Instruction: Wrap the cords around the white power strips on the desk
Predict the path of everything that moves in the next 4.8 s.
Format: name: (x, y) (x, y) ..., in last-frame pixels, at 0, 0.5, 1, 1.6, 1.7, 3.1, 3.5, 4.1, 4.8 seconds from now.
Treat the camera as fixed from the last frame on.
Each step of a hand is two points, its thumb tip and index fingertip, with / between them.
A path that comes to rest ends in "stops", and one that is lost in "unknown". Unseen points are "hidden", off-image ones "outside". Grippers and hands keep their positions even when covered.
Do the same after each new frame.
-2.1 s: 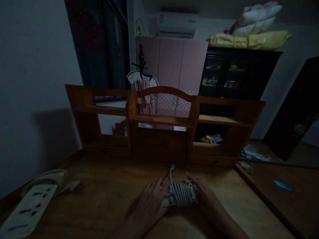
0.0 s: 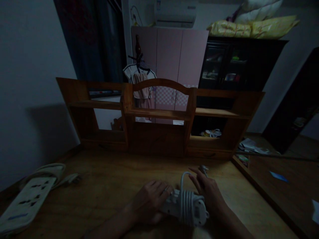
white power strip with grey cord: (177, 204) (179, 205) (179, 202) (178, 202) (178, 201) (157, 167) (181, 208) (165, 175) (158, 168)
left hand: (168, 214)/(173, 191) (166, 215)/(173, 192) (170, 216)/(173, 191) (174, 216)/(173, 192) (173, 215)/(173, 192) (159, 174)/(154, 161) (169, 219)/(176, 197) (165, 185)/(164, 164) (160, 173)/(152, 159)
right hand: (193, 179)/(190, 171) (198, 176)/(203, 191) (198, 179)/(203, 192) (194, 179)/(202, 193) (194, 179)/(201, 193) (175, 206)/(171, 210) unknown

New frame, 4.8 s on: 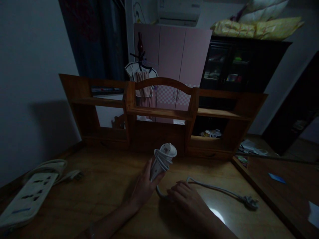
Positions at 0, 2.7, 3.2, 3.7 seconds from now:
white power strip with grey cord: (159, 167) (161, 168) (165, 173) (168, 176)
left hand: (161, 172)/(154, 157) (162, 177)/(155, 157) (166, 183)/(158, 158) (170, 187)/(165, 162)
right hand: (173, 205)/(169, 198) (177, 198)/(170, 188) (188, 185)/(186, 174) (195, 172)/(190, 169)

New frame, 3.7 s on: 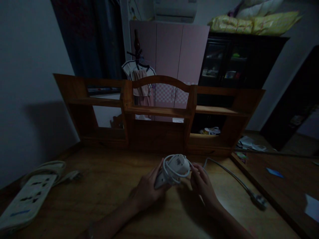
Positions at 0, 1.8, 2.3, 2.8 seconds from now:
white power strip with grey cord: (167, 174) (175, 187) (166, 174) (179, 190)
left hand: (169, 185)/(164, 160) (171, 203)/(179, 180) (168, 184)/(167, 161) (171, 205)/(178, 184)
right hand: (194, 169)/(189, 167) (224, 164)/(231, 156) (193, 179)/(186, 170) (192, 180)/(188, 175)

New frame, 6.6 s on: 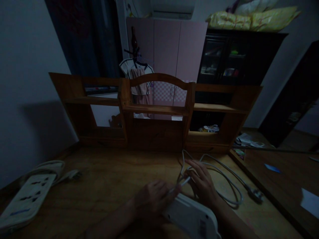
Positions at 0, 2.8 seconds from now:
white power strip with grey cord: (185, 214) (143, 181)
left hand: (173, 225)/(180, 189) (147, 186)/(150, 182)
right hand: (188, 175)/(185, 172) (204, 178)/(203, 164)

